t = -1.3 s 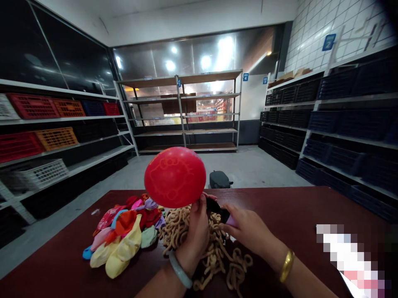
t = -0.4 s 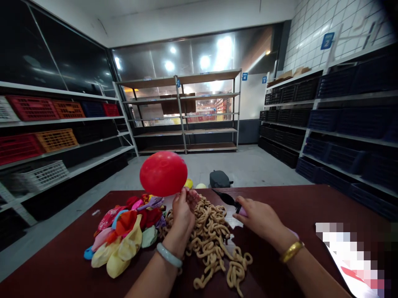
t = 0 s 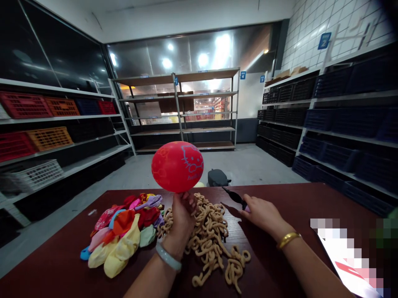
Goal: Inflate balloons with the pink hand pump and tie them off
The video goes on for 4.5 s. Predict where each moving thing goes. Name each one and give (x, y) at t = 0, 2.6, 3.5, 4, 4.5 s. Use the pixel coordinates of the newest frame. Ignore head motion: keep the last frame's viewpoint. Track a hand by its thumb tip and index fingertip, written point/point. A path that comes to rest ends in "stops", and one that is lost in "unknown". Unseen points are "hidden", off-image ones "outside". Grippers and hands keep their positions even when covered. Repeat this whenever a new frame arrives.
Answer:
red printed balloon: (177, 167) (211, 164) (181, 166) (178, 166) (187, 164)
pink hand pump: (247, 207) (271, 236) stops
short tan cord: hidden hidden (203, 201) (197, 180) (187, 194)
left hand: (184, 190)/(185, 199) (188, 184)/(188, 187) (179, 180)/(180, 182) (177, 179)/(177, 181) (185, 183)/(186, 184)
right hand: (242, 209)/(244, 201) (213, 201)/(212, 200) (202, 191)/(206, 192) (198, 164)/(202, 168) (193, 190)/(189, 193)

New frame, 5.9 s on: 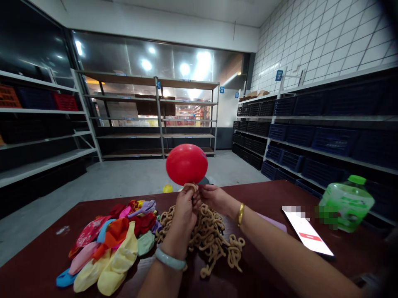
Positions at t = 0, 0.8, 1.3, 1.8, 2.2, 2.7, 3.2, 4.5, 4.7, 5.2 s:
red printed balloon: (187, 164) (183, 170) (210, 173) (213, 174) (208, 175) (206, 177) (208, 177) (209, 172) (207, 173) (204, 172)
short tan cord: (192, 187) (199, 190) (208, 195) (211, 200) (212, 199) (213, 200) (214, 197) stops
left hand: (199, 185)/(193, 190) (204, 188)/(200, 192) (208, 192)/(209, 192) (210, 195)/(213, 195) stops

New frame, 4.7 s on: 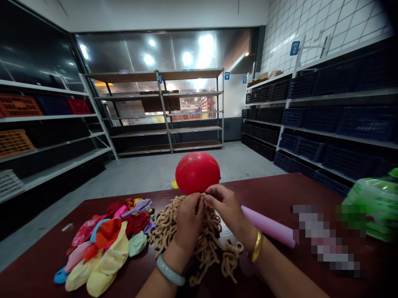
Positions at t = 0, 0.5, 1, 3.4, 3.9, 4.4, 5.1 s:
purple patterned balloon: (141, 206) (141, 206) (141, 206) (141, 206) (141, 206) (167, 199) (208, 187)
left hand: (202, 198)/(205, 200) (203, 198)/(205, 199) (200, 198)/(203, 199) (192, 192)/(192, 186) (175, 193)/(174, 187) (168, 190)/(162, 182) (207, 195)/(207, 201)

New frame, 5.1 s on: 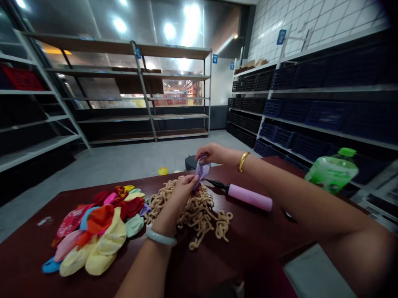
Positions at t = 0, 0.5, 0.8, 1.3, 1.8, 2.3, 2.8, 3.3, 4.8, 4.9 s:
pink hand pump: (243, 195) (243, 195) (237, 189) (203, 172) (200, 187) (203, 184) (204, 184) (203, 185) stops
purple patterned balloon: (201, 171) (204, 180) (185, 176) (159, 171) (156, 176) (164, 173) (167, 174) (165, 176) (149, 170) (145, 173)
right hand: (201, 164)/(196, 162) (234, 170)/(232, 169) (241, 202)/(241, 189) (200, 181)/(206, 170) (199, 195)/(202, 184) (202, 193)/(204, 181) (202, 191)/(204, 180) (202, 193)/(203, 182) (202, 198)/(198, 182) (202, 197)/(197, 179)

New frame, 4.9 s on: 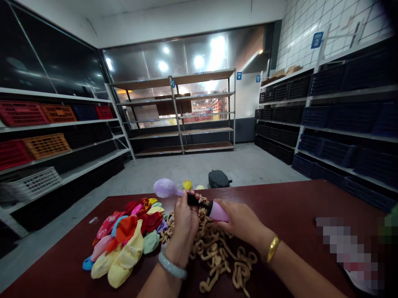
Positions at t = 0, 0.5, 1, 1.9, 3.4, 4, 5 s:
pink hand pump: (218, 212) (226, 207) (222, 211) (224, 211) (224, 212) (217, 212) (220, 213)
purple patterned balloon: (165, 188) (141, 189) (169, 187) (149, 191) (169, 192) (150, 184) (165, 191)
left hand: (188, 189)/(187, 192) (163, 185)/(164, 189) (191, 191)/(193, 193) (171, 186)/(172, 192) (193, 193)/(194, 196) (177, 185)/(177, 190) (198, 193)/(198, 197)
right hand: (218, 223)/(214, 201) (227, 216)/(222, 199) (222, 222)/(218, 202) (224, 223)/(221, 204) (224, 224)/(222, 206) (216, 225)/(215, 202) (218, 223)/(224, 212)

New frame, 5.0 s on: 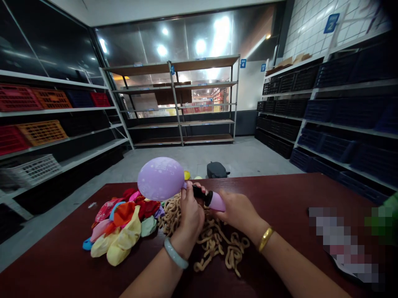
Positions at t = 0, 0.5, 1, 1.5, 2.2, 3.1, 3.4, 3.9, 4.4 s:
purple patterned balloon: (161, 179) (126, 172) (157, 178) (150, 169) (147, 174) (125, 172) (135, 178) (161, 177) (126, 170)
left hand: (194, 182)/(194, 185) (158, 170)/(159, 174) (187, 180)/(188, 183) (183, 175)/(184, 180) (179, 177)/(179, 180) (162, 173)/(161, 177) (170, 175)/(171, 179) (194, 183)/(195, 187) (162, 173)/(161, 176)
right hand: (214, 211)/(220, 200) (220, 207)/(222, 196) (219, 208)/(222, 197) (212, 210)/(217, 200) (221, 207)/(224, 196) (220, 210)/(220, 199) (224, 208)/(223, 196) (214, 213)/(218, 201) (219, 212)/(221, 201)

